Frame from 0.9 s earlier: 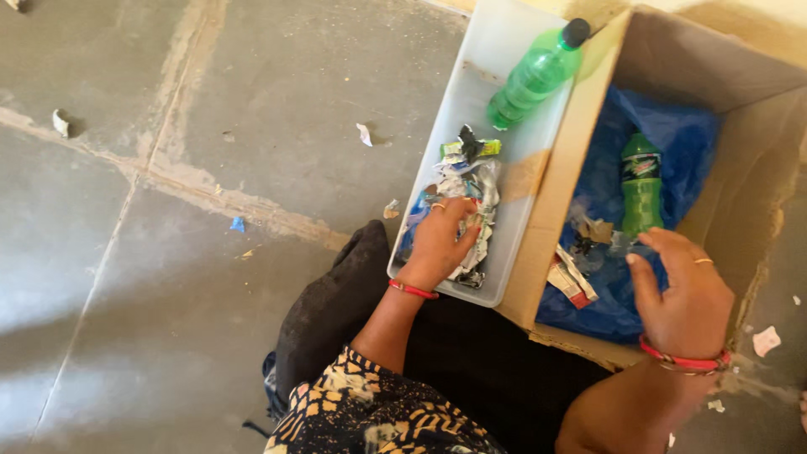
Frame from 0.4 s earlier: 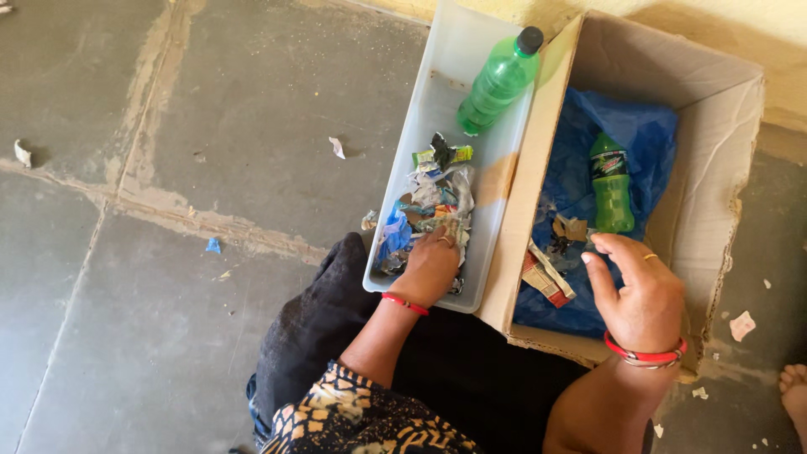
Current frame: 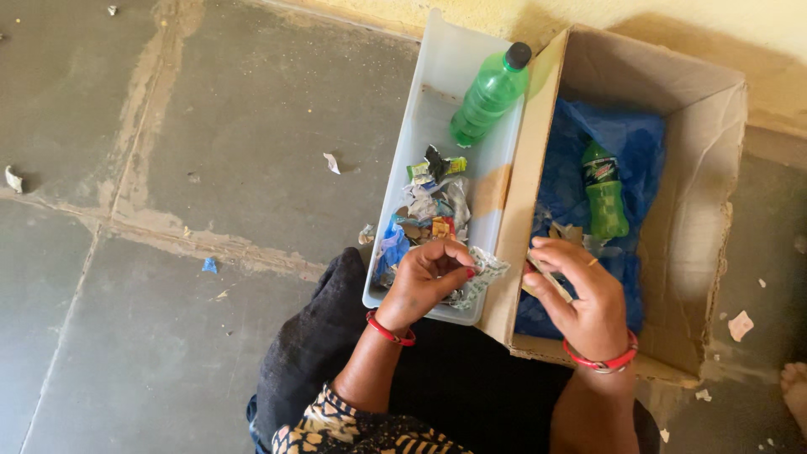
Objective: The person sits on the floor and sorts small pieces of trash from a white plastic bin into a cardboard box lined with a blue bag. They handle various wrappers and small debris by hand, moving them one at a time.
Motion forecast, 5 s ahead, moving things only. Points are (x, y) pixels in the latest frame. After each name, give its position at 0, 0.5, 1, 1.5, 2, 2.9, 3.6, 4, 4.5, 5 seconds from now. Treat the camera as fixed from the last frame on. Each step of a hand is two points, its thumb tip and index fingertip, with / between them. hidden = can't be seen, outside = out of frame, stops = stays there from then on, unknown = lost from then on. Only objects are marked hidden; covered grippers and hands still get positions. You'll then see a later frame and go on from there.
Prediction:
crumpled grey-white printed wrapper: (479, 275) (475, 272) (614, 247) (558, 247) stops
red and orange snack wrapper: (443, 228) (443, 228) (443, 228) (443, 228) (443, 228) (451, 233) (494, 261) (495, 271) (538, 268) (590, 223)
left hand: (469, 274)/(469, 265) (482, 289)/(474, 258) (426, 231)/(427, 229) (467, 282)/(457, 265) (459, 293)/(447, 267) (461, 292)/(448, 263) (470, 270)/(468, 259) (476, 278)/(475, 261) (445, 246)/(445, 240) (458, 278)/(453, 260)
right hand: (527, 274)/(538, 249) (487, 287)/(491, 274) (634, 250)/(642, 247) (592, 255)/(606, 241) (587, 256)/(600, 243) (574, 257)/(582, 243) (560, 262)/(570, 245) (507, 284)/(510, 261) (566, 265)/(565, 263) (586, 257)/(598, 242)

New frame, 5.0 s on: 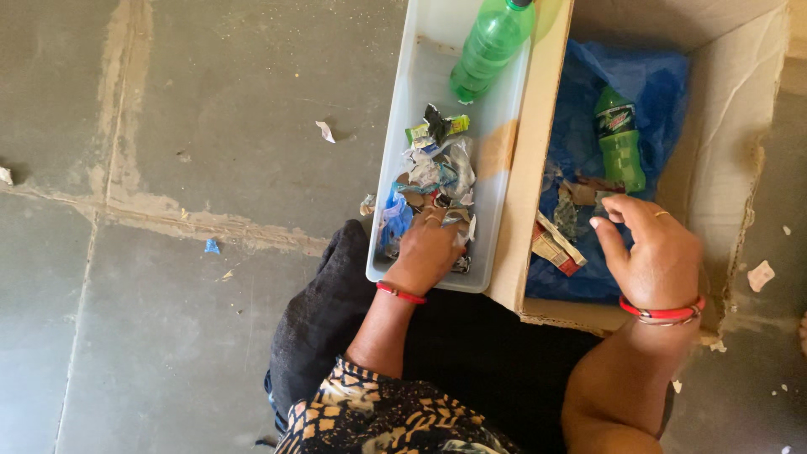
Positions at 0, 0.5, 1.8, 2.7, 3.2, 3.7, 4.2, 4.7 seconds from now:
blue and silver wrapper strip: hidden (491, 220) (456, 226) (533, 213) hidden hidden hidden hidden
left hand: (461, 248)/(455, 229) (468, 235)/(469, 223) (468, 227)/(475, 221) (451, 221)/(451, 212) (442, 246)/(440, 243) (447, 247)/(445, 248) (463, 245)/(458, 231) (466, 241)/(454, 240)
right hand: (597, 221)/(610, 204) (577, 224)/(588, 207) (479, 267)/(487, 249) (556, 224)/(561, 219) (579, 232)/(591, 205) (557, 238)/(565, 212) (553, 240)/(559, 215) (551, 240)/(557, 215)

